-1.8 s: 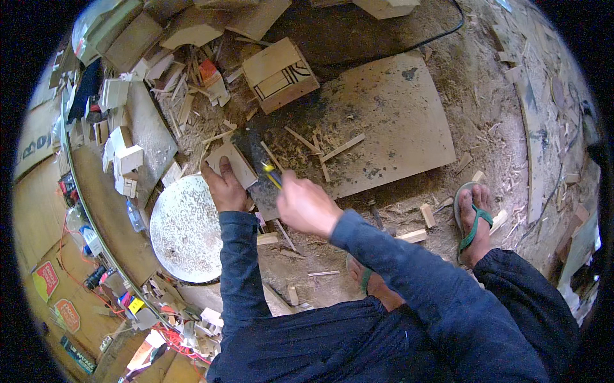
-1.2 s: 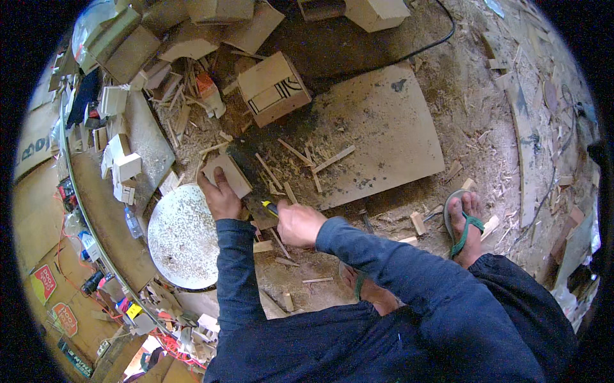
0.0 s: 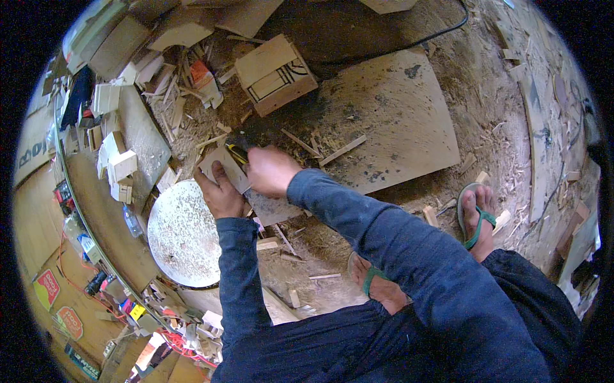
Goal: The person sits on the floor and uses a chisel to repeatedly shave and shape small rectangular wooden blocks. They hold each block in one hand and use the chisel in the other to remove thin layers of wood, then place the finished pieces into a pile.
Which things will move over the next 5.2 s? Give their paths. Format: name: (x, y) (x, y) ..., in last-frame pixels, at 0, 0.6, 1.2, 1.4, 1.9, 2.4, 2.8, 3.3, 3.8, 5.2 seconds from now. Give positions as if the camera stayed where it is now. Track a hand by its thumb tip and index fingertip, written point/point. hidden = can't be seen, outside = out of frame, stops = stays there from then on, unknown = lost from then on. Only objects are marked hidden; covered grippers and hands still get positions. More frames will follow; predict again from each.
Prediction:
yellow and black utility knife: (238, 154) (272, 207) (265, 163) (269, 169) (277, 162) (253, 157) (284, 205) (339, 154) (352, 157) (291, 209)
small pale wooden box: (224, 169) (224, 171) (247, 203) (254, 208) (243, 168) (239, 169) (236, 167) (167, 175) (117, 132) (117, 132)
wooden box with black print: (275, 75) (275, 75) (275, 75) (275, 75) (275, 75) (275, 75) (275, 75) (275, 75) (275, 75) (193, 160)
left hand: (215, 162)/(199, 164) (211, 163)/(195, 168) (212, 204)/(214, 184) (221, 211)/(219, 189) (230, 164)/(214, 158) (228, 164)/(215, 159) (220, 159)/(206, 164) (153, 172)/(141, 173) (224, 92)/(191, 73) (211, 154)/(175, 152)
right hand: (253, 175)/(256, 172) (294, 229)/(294, 214) (260, 192)/(267, 181) (267, 194)/(267, 186) (290, 182)/(295, 180) (264, 183)/(272, 178) (300, 227)/(308, 216) (348, 175)/(352, 165) (356, 175)/(362, 164) (309, 225)/(315, 215)

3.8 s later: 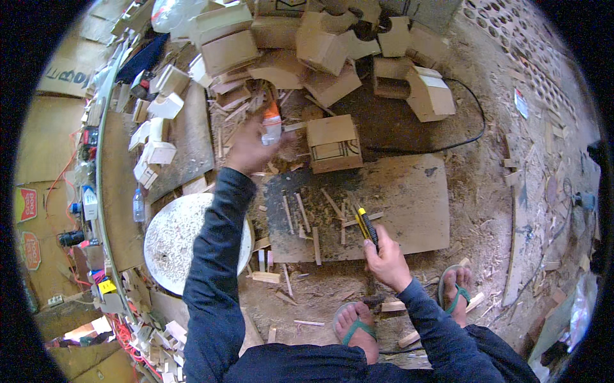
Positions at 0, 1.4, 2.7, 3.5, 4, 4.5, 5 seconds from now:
yellow and black utility knife: (366, 226) (302, 255) (293, 201) (308, 218) (306, 234) (313, 203) (354, 210)
wooden box with black print: (334, 144) (240, 181) (275, 197) (275, 199) (276, 200) (277, 198) (151, 149)
left hand: (287, 139)/(264, 109) (254, 183)/(223, 166) (275, 185)/(254, 182) (276, 183)/(251, 182) (281, 181)/(252, 182) (285, 180)/(255, 179) (142, 142)/(143, 149)
right hand: (366, 241)/(372, 234) (313, 272)/(320, 266) (289, 230)/(295, 228) (308, 239)/(317, 234) (304, 252)/(314, 244) (315, 224)/(326, 219) (351, 223)/(360, 214)

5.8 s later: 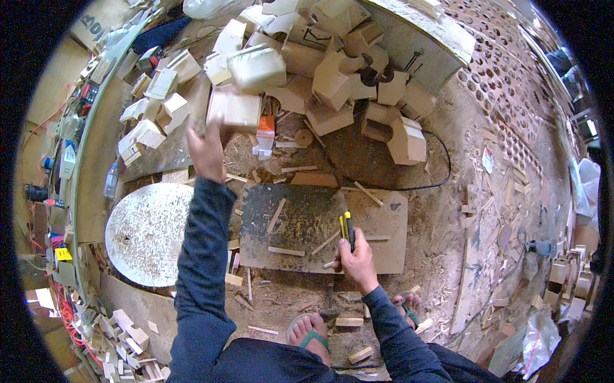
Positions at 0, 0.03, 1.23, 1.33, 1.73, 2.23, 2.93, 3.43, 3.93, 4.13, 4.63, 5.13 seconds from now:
yellow and black utility knife: (347, 228) (347, 226) (280, 231) (274, 222) (263, 211) (271, 237) (268, 254) (274, 258) (305, 252) (306, 252) (301, 239) (273, 214)
small pale wooden box: hidden hidden (243, 206) (242, 207) (241, 207) (243, 209) (244, 208) (244, 212) (140, 126) (162, 116) stops
small pale wooden box: (235, 110) (234, 125) (196, 178) (196, 178) (196, 178) (196, 178) (196, 178) (196, 178) (196, 178) (201, 169) (260, 213) (259, 211)
small pale wooden box: (257, 69) (250, 78) (236, 156) stops
left hand: (221, 107)/(202, 113) (220, 128)/(202, 130) (251, 196)/(231, 191) (250, 195)/(230, 192) (248, 193)/(231, 195) (245, 194)/(231, 191) (247, 193)/(231, 190) (251, 199)/(233, 195) (148, 126)/(141, 126) (214, 172)/(188, 151) (258, 198)/(239, 188) (254, 197)/(242, 191)
right hand: (341, 241)/(346, 240) (341, 240)/(345, 238) (279, 245)/(286, 240) (273, 237)/(280, 233) (262, 231)/(269, 225) (270, 256)/(277, 251) (272, 271)/(280, 266) (276, 274)/(284, 267) (305, 265)/(311, 256) (307, 264)/(313, 255) (301, 254)/(307, 251) (272, 233)/(280, 228)

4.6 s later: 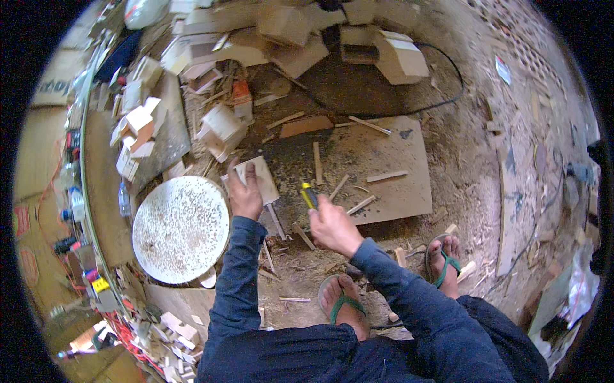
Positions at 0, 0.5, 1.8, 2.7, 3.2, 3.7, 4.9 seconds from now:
yellow and black utility knife: (309, 195) (272, 176) (287, 204) (331, 204) (333, 204) (287, 201) (253, 177)
small pale wooden box: (256, 180) (256, 177) (256, 179) (164, 172) (140, 125) stops
small pale wooden box: (222, 131) (222, 131) (222, 131) (222, 131) (225, 122) (244, 183) (241, 183)
left hand: (252, 165)/(233, 161) (248, 165)/(237, 163) (245, 163)/(237, 161) (156, 158)/(140, 163) (241, 139)/(214, 101) (247, 202)/(236, 160) (249, 199)/(236, 157)
right hand: (311, 212)/(319, 207) (275, 197)/(284, 188) (297, 223)/(304, 216) (337, 221)/(343, 210) (339, 217)/(347, 209) (291, 220)/(299, 217) (260, 206)/(267, 207)

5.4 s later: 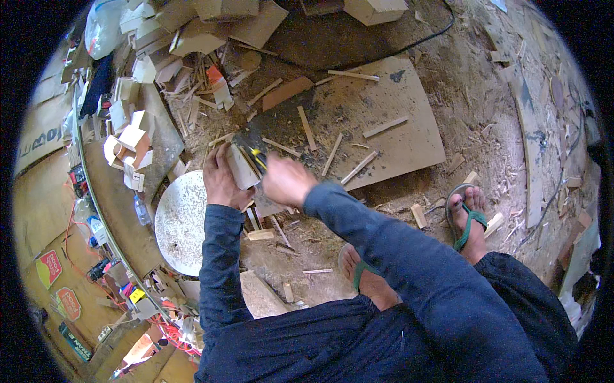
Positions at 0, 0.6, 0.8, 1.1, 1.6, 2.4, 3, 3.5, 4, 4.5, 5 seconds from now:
yellow and black utility knife: (258, 158) (316, 194) (328, 176) (338, 178) (346, 170) (305, 179) (294, 161) (284, 160) (243, 156) (255, 160) (272, 195)
small pale wooden box: (241, 167) (160, 170) (95, 164) (105, 134) hidden hidden hidden hidden hidden hidden hidden
small wooden box with brown side: hidden (135, 71) (135, 71) (138, 67) (153, 82) (182, 111) stops
left hand: (247, 182)/(226, 143) (178, 183)/(136, 157) (109, 161)/(72, 181) (154, 58)/(143, 73) (136, 59)/(106, 76) (222, 155)/(203, 154) (230, 157)/(220, 142) (214, 157)/(208, 153) stops
right hand: (271, 178)/(277, 174) (322, 207)/(327, 194) (332, 192)/(340, 181) (340, 191)/(349, 181) (347, 183)/(356, 175) (310, 192)/(317, 181) (295, 176)/(300, 167) (288, 175)/(297, 169) (251, 178)/(260, 168) (262, 183)/(269, 176) (282, 208)/(288, 200)

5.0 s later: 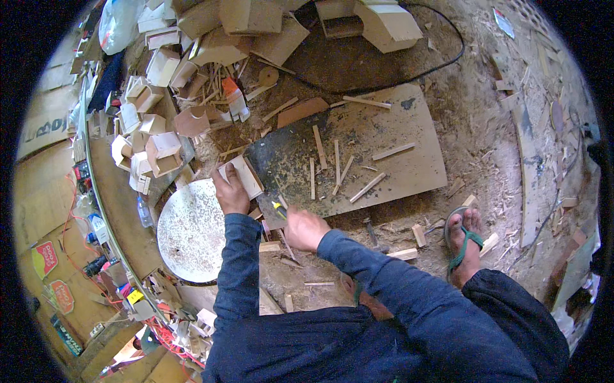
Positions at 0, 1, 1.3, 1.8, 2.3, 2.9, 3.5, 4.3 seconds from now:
yellow and black utility knife: (280, 209) (253, 163) (284, 198) (290, 136) (341, 131) (355, 139) (312, 155) (274, 163)
small pale wooden box: (241, 177) (247, 172) (254, 167) (243, 187) (132, 147) stops
small wooden box with brown side: (197, 119) (197, 119) (197, 119) (197, 119) (200, 117) (258, 179) (252, 167) (258, 161)
left hand: (228, 164)/(222, 164) (230, 162)/(224, 162) (234, 159)/(224, 158) (205, 193)/(206, 191) (197, 101)/(164, 115) (241, 180)/(239, 148) (253, 159)/(233, 147) (249, 154)/(238, 143)
right hand: (289, 222)/(295, 214) (261, 182)/(270, 179) (288, 212)/(297, 203) (287, 151)/(292, 148) (338, 147)/(344, 145) (352, 154)/(359, 153) (317, 165)/(329, 163) (279, 191)/(286, 188)

